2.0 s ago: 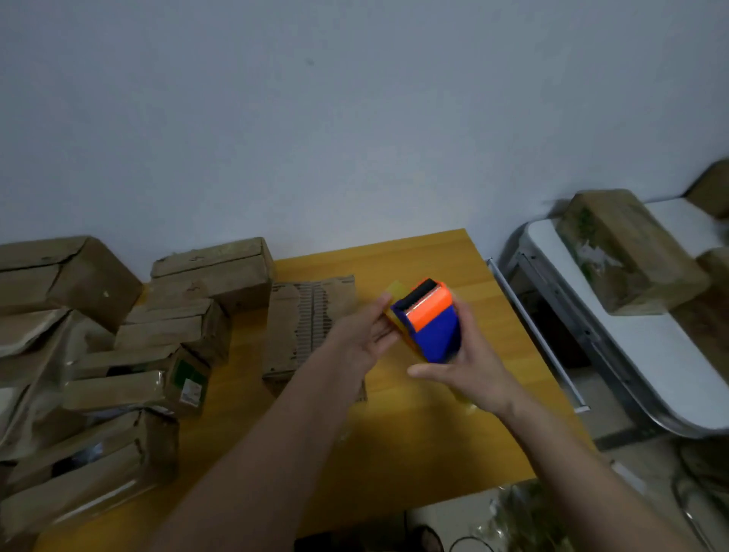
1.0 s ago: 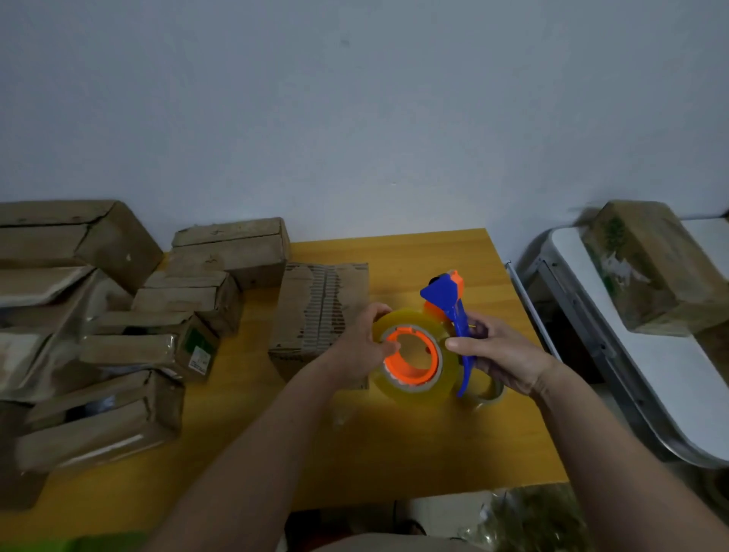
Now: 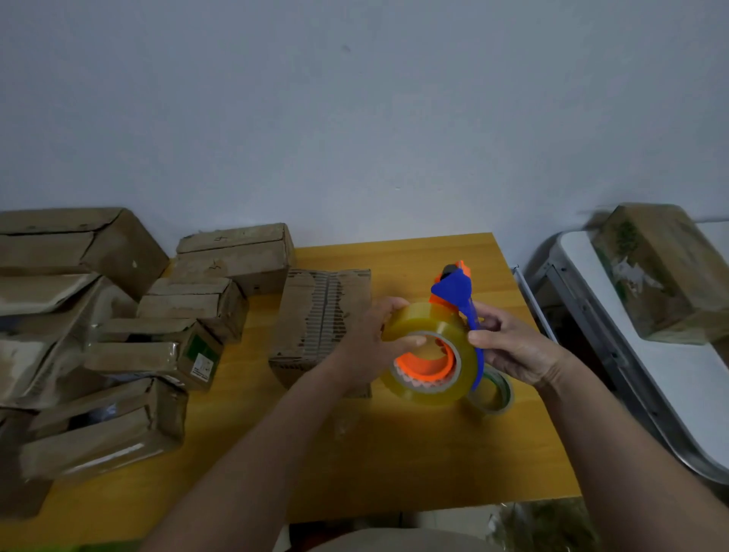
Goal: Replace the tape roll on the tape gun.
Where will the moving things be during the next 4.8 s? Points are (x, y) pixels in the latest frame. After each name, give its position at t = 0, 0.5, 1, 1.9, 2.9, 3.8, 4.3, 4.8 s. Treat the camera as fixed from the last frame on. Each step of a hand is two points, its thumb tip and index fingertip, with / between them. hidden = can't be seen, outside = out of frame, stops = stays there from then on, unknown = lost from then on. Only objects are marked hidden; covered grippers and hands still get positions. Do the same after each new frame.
blue and orange tape gun: (460, 310) (451, 300) (417, 373) (432, 364) stops
full yellowish tape roll: (428, 354) (407, 345) (362, 330) (422, 294) (388, 282) (344, 259) (334, 255) (334, 243)
left hand: (420, 337)/(413, 313) (397, 331)/(393, 311) (371, 339)/(348, 292) (410, 263)/(405, 269) (386, 250)/(379, 225) (359, 310)/(331, 211) (354, 284)/(307, 246) (343, 282)/(339, 252)
right hand: (462, 343)/(434, 312) (440, 312)/(440, 294) (419, 361)/(428, 353) (445, 311)/(431, 288) (405, 266)/(394, 280) (330, 284)/(345, 263) (326, 246)/(342, 276) (343, 251)/(355, 263)

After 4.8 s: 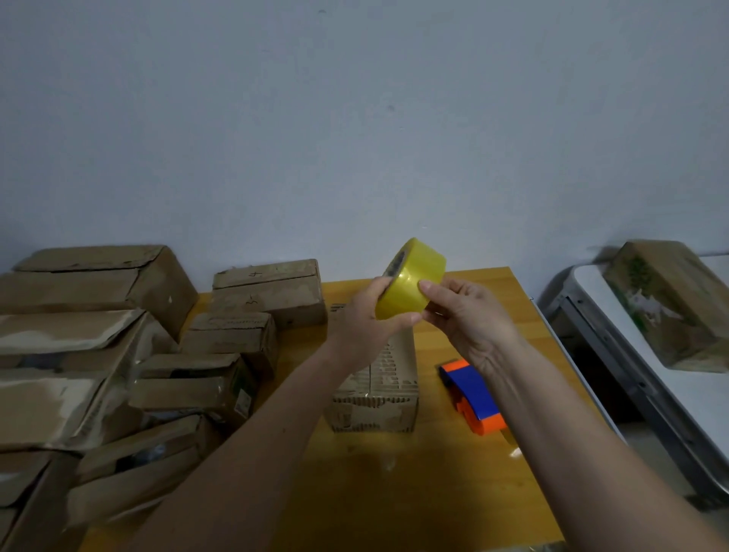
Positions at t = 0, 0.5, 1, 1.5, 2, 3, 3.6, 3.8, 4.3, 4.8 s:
full yellowish tape roll: (410, 280) (414, 293) (418, 281) (411, 283) (409, 291) (402, 298) (396, 299) (399, 301) (395, 302) (393, 303)
left hand: (425, 316)/(409, 287) (410, 289)/(417, 280) (409, 284)/(422, 268) (406, 276)/(409, 265) (403, 274)/(409, 271) (388, 274)/(407, 288) (383, 273)/(404, 283) (385, 274)/(404, 282) (386, 274)/(397, 284) (384, 271)/(388, 302)
right hand: (418, 287)/(434, 298) (422, 281)/(410, 288) (425, 284)/(413, 274) (430, 275)/(431, 271) (428, 279)/(427, 274) (425, 286)/(420, 281) (422, 287)/(419, 284) (420, 289)/(418, 289) (419, 291)/(416, 294) (412, 299)/(415, 297)

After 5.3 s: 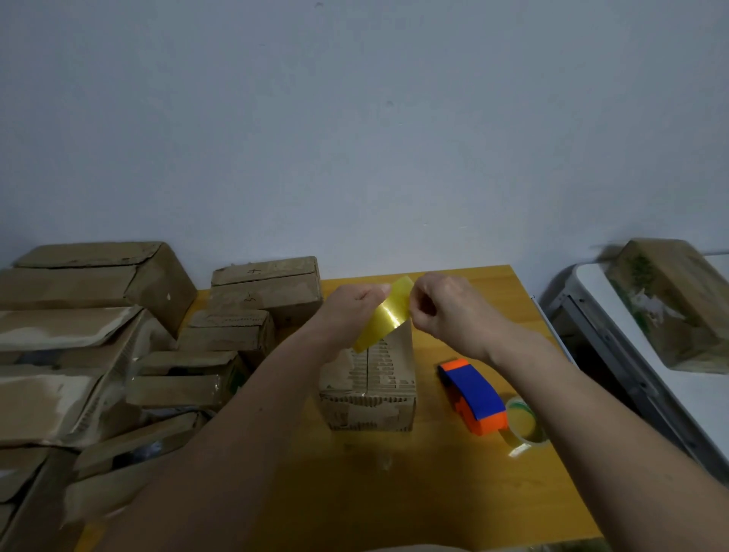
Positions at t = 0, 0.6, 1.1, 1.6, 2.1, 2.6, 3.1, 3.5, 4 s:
full yellowish tape roll: (385, 313) (383, 311) (383, 311) (380, 315) (374, 335) (383, 350) (387, 342) (377, 303) (368, 287)
left hand: (387, 282)/(382, 310) (383, 277)/(388, 301) (382, 277)/(379, 306) (379, 284)/(388, 292) (382, 294)/(377, 308) (382, 304)/(374, 322) (395, 361)/(390, 317) (354, 316)/(353, 281) (345, 302)/(341, 260)
right hand: (414, 304)/(415, 311) (412, 295)/(412, 298) (412, 297)/(410, 301) (406, 307)/(407, 312) (409, 322)/(411, 324) (429, 315)/(434, 318) (458, 280)/(466, 277) (485, 247)/(498, 238) (502, 244)/(507, 235)

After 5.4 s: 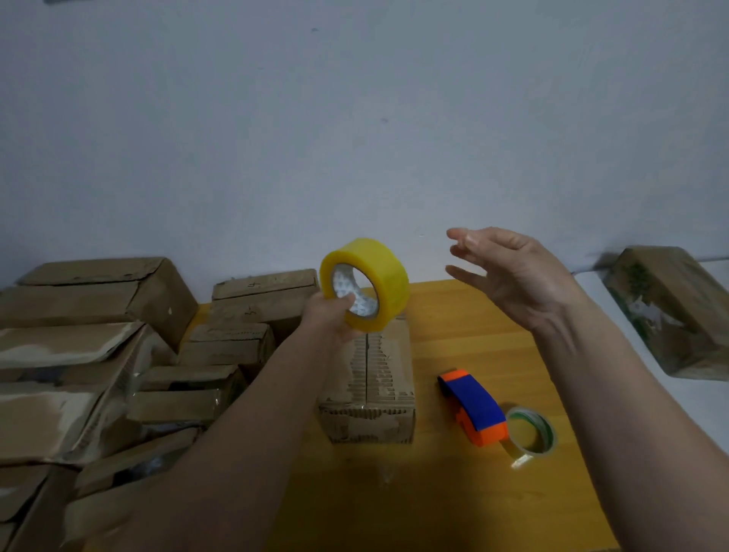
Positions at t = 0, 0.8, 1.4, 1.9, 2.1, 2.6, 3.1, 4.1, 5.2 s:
blue and orange tape gun: (473, 405) (473, 405) (473, 405) (473, 405) (473, 405) (473, 405) (473, 405) (473, 418) (499, 294)
full yellowish tape roll: (364, 285) (395, 348) (431, 341) (463, 337) (465, 342) (451, 354) (458, 395) (455, 349) (488, 343)
left hand: (354, 297)/(349, 297) (430, 319)/(415, 301) (429, 291)/(419, 284) (439, 285)/(457, 292) (462, 285)/(462, 296) (451, 277)/(451, 313) (472, 334)/(464, 347) (430, 312)/(440, 318) (479, 331)/(471, 299)
right hand: (461, 245)/(463, 248) (428, 263)/(430, 269) (464, 248)/(469, 258) (463, 290)/(459, 298) (463, 291)/(461, 308) (485, 280)/(485, 290) (482, 267)/(480, 275) (458, 400)/(481, 404) (504, 342)/(511, 313)

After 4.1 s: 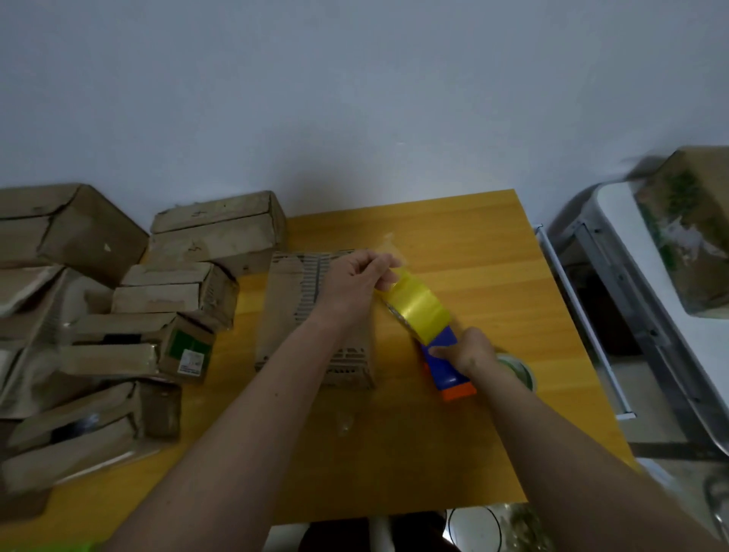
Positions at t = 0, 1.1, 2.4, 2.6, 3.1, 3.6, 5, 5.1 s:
blue and orange tape gun: (445, 364) (486, 260) (431, 310) (418, 304) (407, 295) (384, 270) (483, 209) (463, 213)
full yellowish tape roll: (413, 305) (447, 306) (354, 285) (349, 283) (374, 293) (351, 270) (407, 239) (399, 239)
left hand: (384, 257)/(397, 264) (438, 290)/(426, 246) (335, 243)/(338, 192) (327, 237)/(328, 185) (347, 231)/(345, 184) (337, 200)/(327, 154) (385, 211)/(391, 131) (391, 205)/(382, 128)
right hand: (427, 349)/(455, 352) (460, 316)/(478, 271) (449, 299)/(415, 293) (441, 294)/(406, 294) (426, 276)/(407, 271) (422, 246)/(385, 232) (506, 204)/(462, 190) (502, 204)/(455, 190)

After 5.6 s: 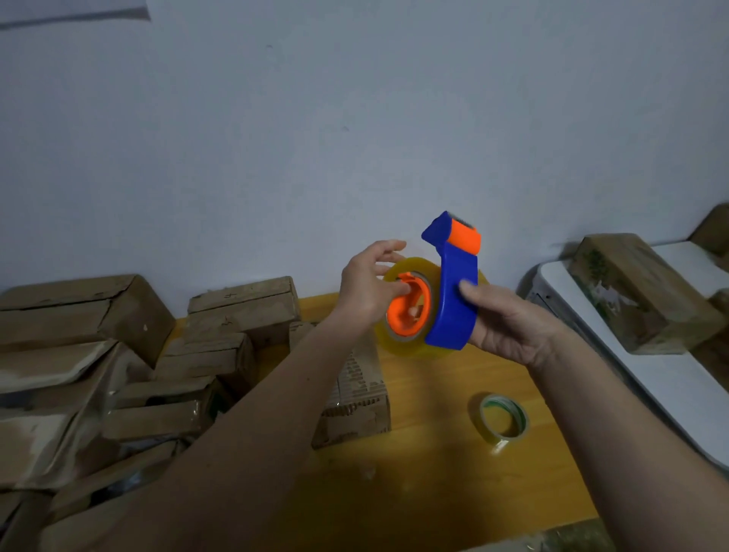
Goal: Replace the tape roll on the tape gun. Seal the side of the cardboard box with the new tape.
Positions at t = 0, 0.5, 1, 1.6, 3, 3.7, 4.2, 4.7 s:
blue and orange tape gun: (452, 282) (436, 325) (425, 335) (425, 327) (425, 323) (432, 336) (435, 393) (430, 423)
full yellowish tape roll: (412, 307) (410, 346) (409, 361) (410, 353) hidden hidden hidden hidden
left hand: (410, 283)/(401, 240) (367, 272)/(401, 267) (358, 261)/(380, 261) (367, 247)/(382, 267) (392, 309)/(393, 301) (417, 342)/(420, 339) (373, 482)/(376, 479) (365, 464)/(351, 464)
right hand: (454, 273)/(425, 279) (433, 318)/(412, 332) (417, 322)/(411, 349) (416, 317)/(411, 339) (407, 322)/(433, 331) (416, 351)/(445, 353) (424, 404)/(450, 399) (423, 438)/(439, 425)

